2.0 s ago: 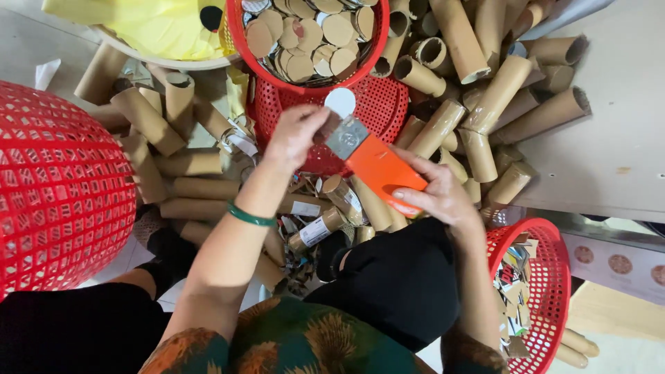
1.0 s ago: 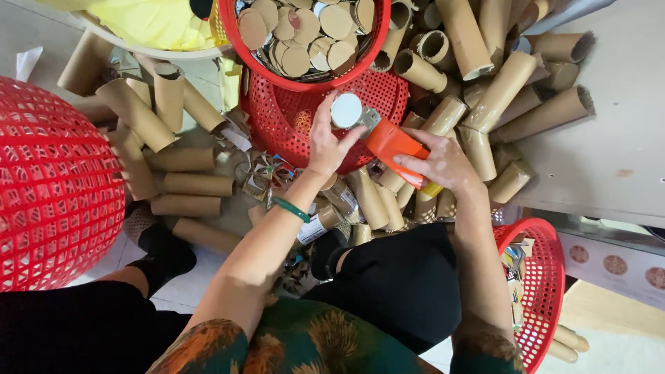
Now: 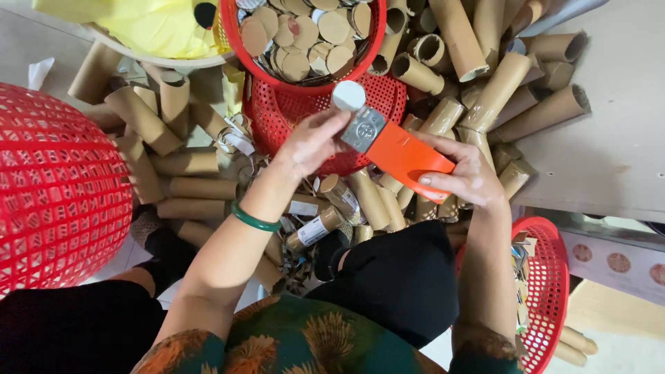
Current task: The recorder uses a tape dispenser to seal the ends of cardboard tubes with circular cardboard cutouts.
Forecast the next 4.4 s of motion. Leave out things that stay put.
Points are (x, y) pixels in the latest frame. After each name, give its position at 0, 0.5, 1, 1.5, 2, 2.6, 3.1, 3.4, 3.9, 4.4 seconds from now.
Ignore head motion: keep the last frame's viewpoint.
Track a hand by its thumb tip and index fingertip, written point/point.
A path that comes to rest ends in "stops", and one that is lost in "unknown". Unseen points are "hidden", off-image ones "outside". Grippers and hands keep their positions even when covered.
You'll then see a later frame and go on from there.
orange tape dispenser: (400, 154) (461, 143) (410, 139) (404, 153) (414, 148) (374, 177) (395, 167) (398, 165) (370, 143) (405, 185)
cardboard tube with white cap: (347, 99) (347, 99) (347, 99) (364, 116) (362, 117) (344, 133) (347, 149) (351, 149) (336, 162) (357, 150)
left hand: (344, 115)/(347, 113) (286, 60)/(300, 66) (335, 105)/(331, 102) (373, 131)/(352, 91) (381, 127)/(353, 87) (334, 140)/(336, 143) (340, 121)/(338, 121) (339, 131)/(332, 120) (338, 157)/(317, 123) (356, 168)/(335, 135)
right hand: (421, 180)/(416, 139) (482, 169)/(481, 120) (412, 156)/(418, 124) (408, 167)/(414, 136) (403, 174)/(423, 139) (388, 195)/(385, 166) (403, 182)/(408, 156) (402, 176)/(408, 155) (372, 153)/(384, 137) (410, 202)/(416, 177)

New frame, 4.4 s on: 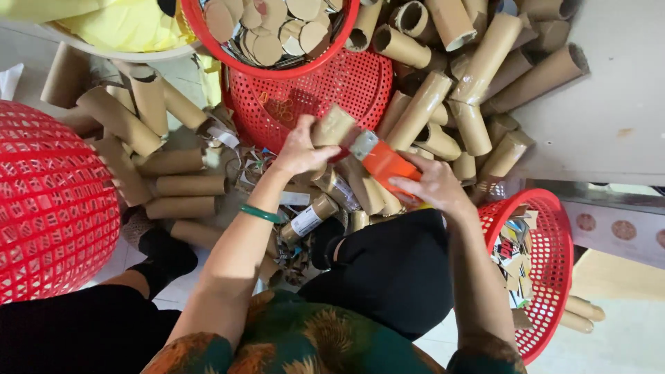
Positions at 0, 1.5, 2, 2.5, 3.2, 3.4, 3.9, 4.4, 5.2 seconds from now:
orange tape dispenser: (388, 165) (372, 160) (359, 163) (343, 168) (342, 171) (347, 170) (344, 170) (350, 168) (360, 164)
cardboard tube with white cap: (327, 132) (297, 143) hidden hidden hidden hidden hidden hidden hidden
brown cardboard tube: (190, 186) (190, 186) (190, 186) (184, 187) (223, 149) (231, 141) (291, 104) (295, 96) (295, 96)
left hand: (338, 152)/(315, 118) (306, 116)/(301, 107) (268, 86)/(269, 77) (228, 180)/(226, 166) (243, 155)/(222, 137) (246, 130)/(222, 109) (314, 117)/(289, 80) (292, 84)/(272, 61) (243, 35)/(240, 23)
right hand: (392, 183)/(399, 156) (373, 186)/(388, 149) (361, 187)/(374, 152) (357, 197)/(355, 186) (359, 199)/(354, 189) (365, 198)/(359, 189) (357, 199)/(352, 187) (359, 200)/(358, 187) (367, 186)/(381, 154)

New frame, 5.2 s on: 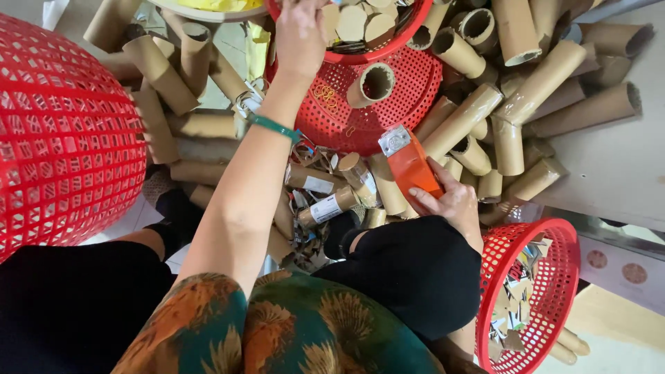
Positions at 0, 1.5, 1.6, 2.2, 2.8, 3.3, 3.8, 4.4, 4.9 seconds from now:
orange tape dispenser: (409, 166) (430, 154) (457, 156) (420, 127) (425, 121) (455, 139) (419, 148) (432, 133) (421, 136)
left hand: (320, 11)/outside (387, 82)/(387, 86) (358, 44)/(358, 48) (354, 66)/(342, 75) (385, 94)/(368, 57) (371, 103)/(388, 44) (367, 100)/(376, 102) (346, 71)/(343, 79) (361, 78)/(353, 63)
right hand: (412, 190)/(432, 160) (442, 190)/(446, 145) (472, 190)/(472, 148) (424, 146)/(435, 113) (412, 151)/(432, 105) (461, 162)/(475, 128) (434, 177)/(437, 134) (439, 151)/(447, 122) (428, 151)/(436, 125)

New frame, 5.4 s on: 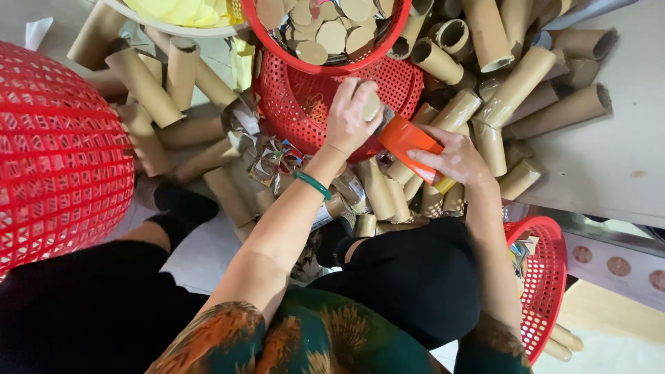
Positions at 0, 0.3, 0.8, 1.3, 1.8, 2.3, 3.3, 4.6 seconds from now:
orange tape dispenser: (408, 141) (407, 141) (414, 141) (427, 158) (412, 174) (413, 170) (396, 169) (402, 169)
brown cardboard tube: (365, 108) (359, 105) (363, 100) (375, 98) (408, 88) hidden hidden hidden
brown cardboard tube: (192, 132) (192, 132) (192, 132) (192, 132) (192, 132) (192, 132) (215, 129) (358, 103)
round cardboard disc: (369, 105) (363, 101) (367, 97) (388, 80) (424, 53) hidden hidden hidden
left hand: (380, 106)/(374, 85) (377, 102)/(362, 78) (381, 107)/(360, 74) (374, 127)/(352, 94) (406, 122)/(385, 102) (344, 111)/(339, 103) (256, 118)/(253, 109) (363, 126)/(350, 84)
right hand: (412, 157)/(418, 131) (409, 156)/(419, 128) (404, 168)/(423, 130) (425, 180)/(444, 152) (413, 193)/(430, 172) (411, 192)/(413, 181) (402, 181)/(413, 160) (404, 187)/(421, 163)

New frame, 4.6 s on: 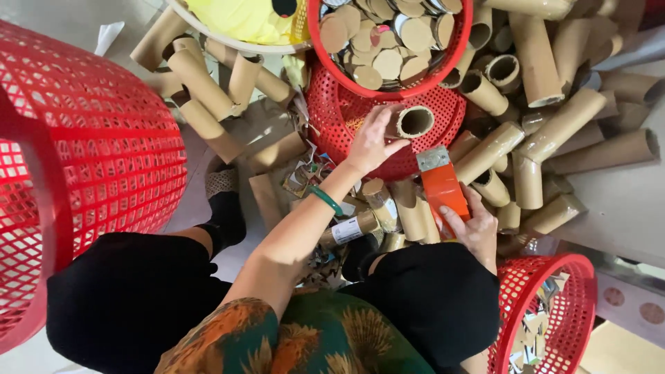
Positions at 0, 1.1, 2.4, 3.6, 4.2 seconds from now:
orange tape dispenser: (442, 189) (450, 185) (481, 195) (450, 152) (475, 175)
round cardboard disc: hidden (409, 109) (413, 111) (410, 110) (411, 128)
left hand: (408, 144)/(400, 103) (396, 107)/(394, 98) (392, 84)/(396, 89) (414, 123)/(409, 92) (412, 138)/(415, 75)
right hand: (443, 207)/(462, 185) (449, 209)/(472, 185) (499, 227)/(499, 184) (431, 182)/(457, 141) (488, 204)/(490, 166)

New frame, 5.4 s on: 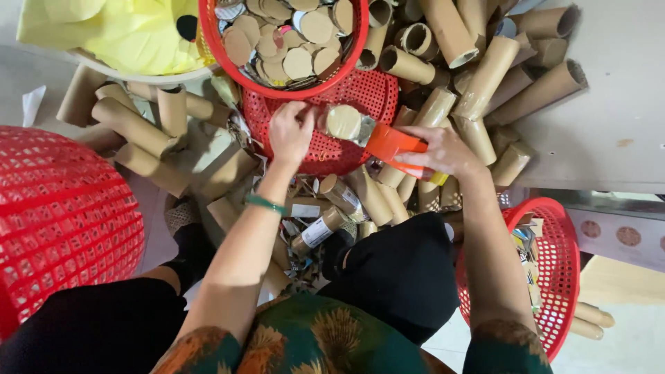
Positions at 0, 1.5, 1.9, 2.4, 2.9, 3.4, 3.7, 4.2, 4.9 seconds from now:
orange tape dispenser: (395, 146) (362, 173) (373, 166) (371, 168) (356, 168) (363, 146) (364, 148) (355, 144) (405, 177)
brown cardboard tube: (337, 122) (321, 156) (323, 171) (316, 139) (316, 132) (314, 140) (315, 135) (316, 128) (314, 138)
round cardboard disc: (343, 122) (332, 141) (329, 130) (326, 117) (326, 114) (326, 111) (326, 111) (322, 112) (328, 116)
left hand: (315, 110)/(301, 106) (321, 145)/(321, 144) (323, 184)/(317, 159) (315, 150)/(302, 126) (315, 147)/(319, 144) (301, 108)/(307, 110) (303, 121)/(295, 108) (329, 153)/(303, 109) (325, 146)/(300, 122)
right hand: (400, 159)/(400, 131) (378, 193)/(373, 161) (386, 182)/(387, 157) (385, 186)/(384, 157) (372, 186)/(367, 156) (367, 156)/(376, 134) (367, 158)/(374, 135) (363, 155)/(369, 136) (414, 189)/(418, 163)

